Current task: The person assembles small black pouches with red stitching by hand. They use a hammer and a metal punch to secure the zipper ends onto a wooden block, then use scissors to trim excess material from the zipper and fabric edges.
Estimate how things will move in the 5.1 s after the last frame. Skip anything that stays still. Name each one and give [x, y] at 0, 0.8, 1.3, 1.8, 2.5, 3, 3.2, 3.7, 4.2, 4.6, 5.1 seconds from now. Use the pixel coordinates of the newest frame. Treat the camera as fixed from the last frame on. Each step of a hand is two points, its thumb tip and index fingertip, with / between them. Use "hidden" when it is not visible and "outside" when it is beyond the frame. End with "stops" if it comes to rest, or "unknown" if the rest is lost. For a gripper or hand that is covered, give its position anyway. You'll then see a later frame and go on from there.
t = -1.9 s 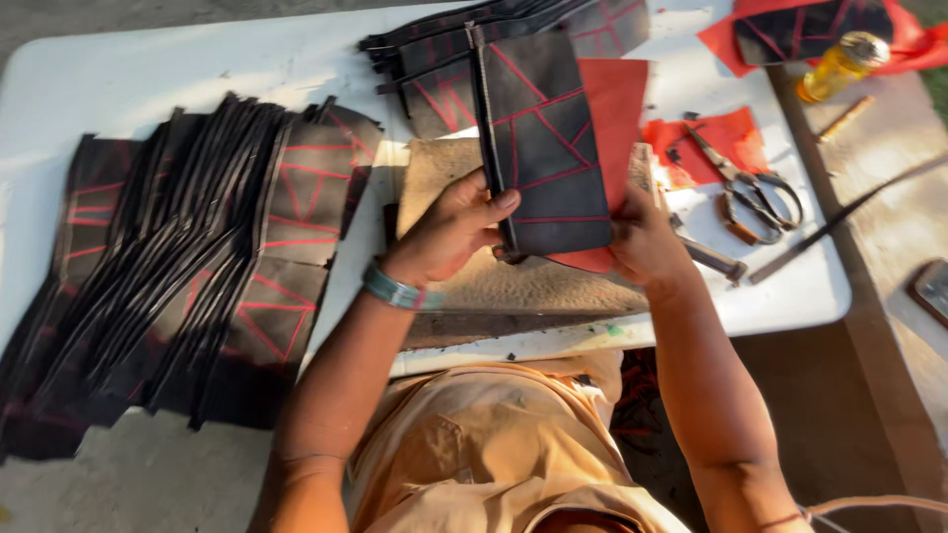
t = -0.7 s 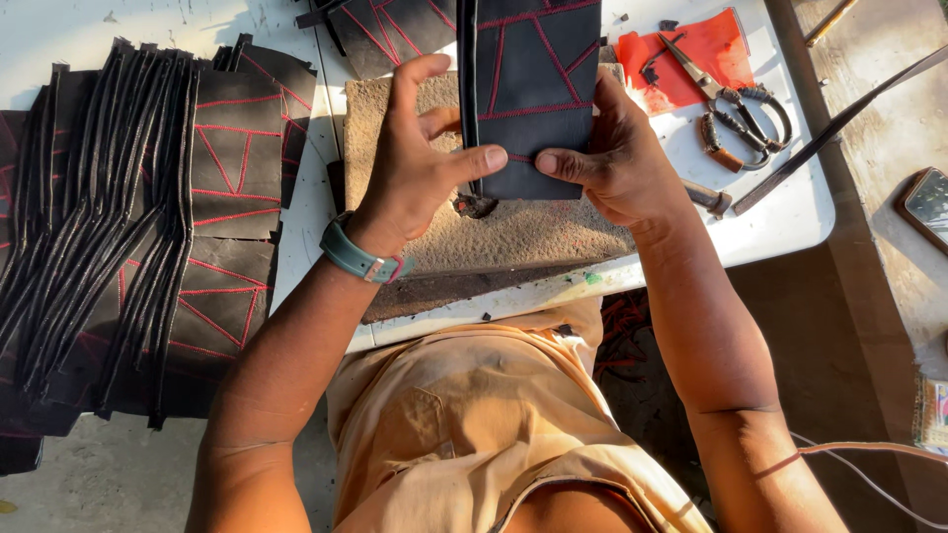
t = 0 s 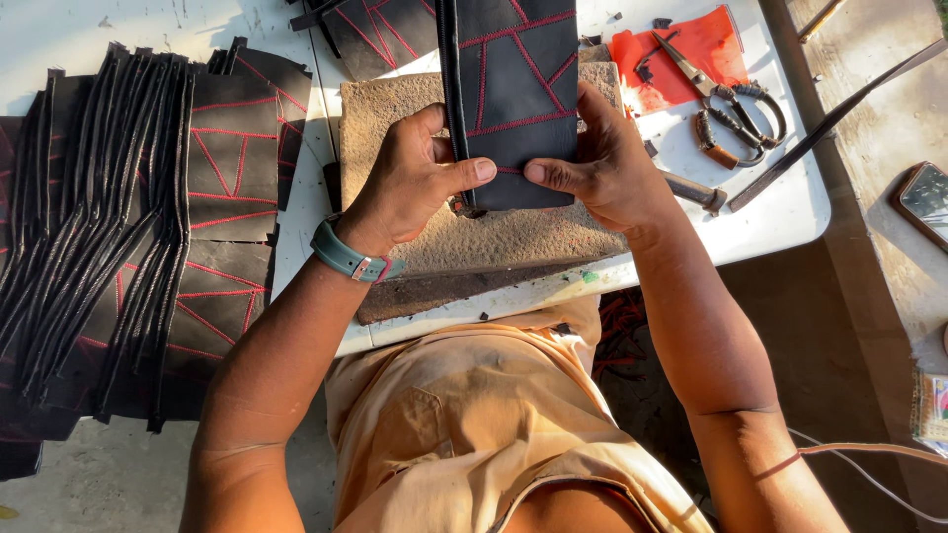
black zippered pouch panel with red stitching: [511, 96] [520, 101] [543, 82] [543, 129] [508, 147] [470, 215] [471, 222] [529, 237] [525, 236] [527, 237] [481, 232]
large scissors with wrapped handles: [717, 98] [717, 98] [717, 98] [717, 98] [717, 98] [719, 101] [785, 68] [656, 234] [656, 229] [696, 205] [721, 133]
left hand: [490, 168]/[486, 132] [495, 174]/[491, 141] [498, 174]/[499, 131] [480, 109]/[482, 79] [460, 87]/[470, 70] [525, 154]/[536, 132] [536, 157]/[543, 132] [607, 174]/[625, 144] [609, 177]/[625, 146] [584, 169]/[593, 141] [482, 158]/[481, 140]
right hand: [530, 171]/[538, 82] [524, 183]/[535, 87] [514, 183]/[539, 104] [521, 194]/[549, 124] [536, 227]/[543, 153] [738, 150]/[741, 120] [754, 139]/[769, 125] [623, 275]/[632, 245] [628, 270]/[638, 244] [697, 209]/[680, 209] [743, 165]/[777, 133]

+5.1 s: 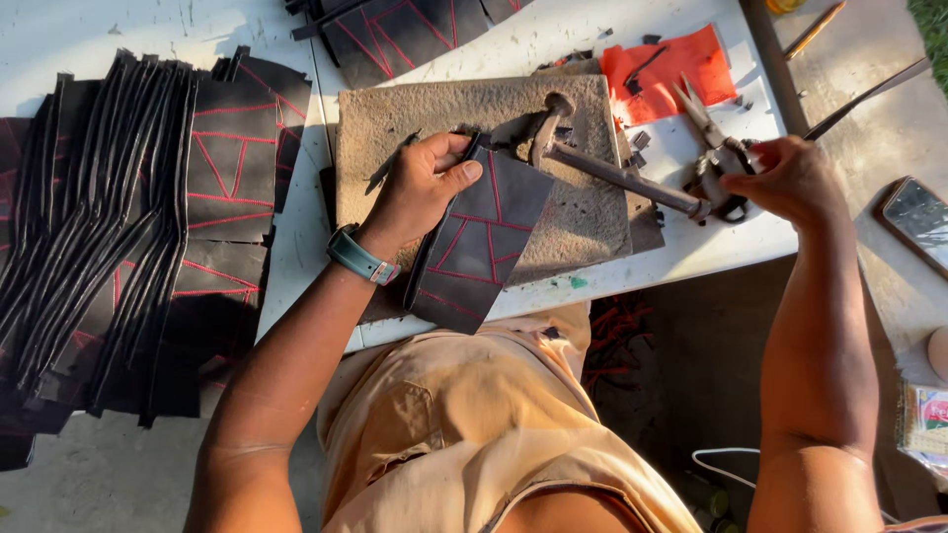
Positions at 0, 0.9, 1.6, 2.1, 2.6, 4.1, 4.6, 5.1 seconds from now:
black zippered pouch panel with red stitching: [477, 240] [503, 172] [555, 241] [499, 106] [510, 115] [497, 163] [498, 164] [472, 119]
large scissors with wrapped handles: [714, 148] [755, 164] [712, 150] [805, 134] [581, 209] [549, 262] [552, 256] [555, 296]
left hand: [479, 167]/[478, 150] [403, 187]/[420, 200] [553, 247]/[516, 210] [505, 185]/[499, 147] [488, 221]/[510, 172] [506, 189]/[510, 166] [508, 193]/[516, 174] [466, 163]/[479, 128]
right hand: [736, 180]/[769, 150] [637, 53]/[664, 78] [716, 194]/[740, 166] [706, 197]/[719, 197] [524, 229]/[511, 179] [520, 269]/[526, 260] [509, 288]/[527, 275] [549, 346]/[539, 316]

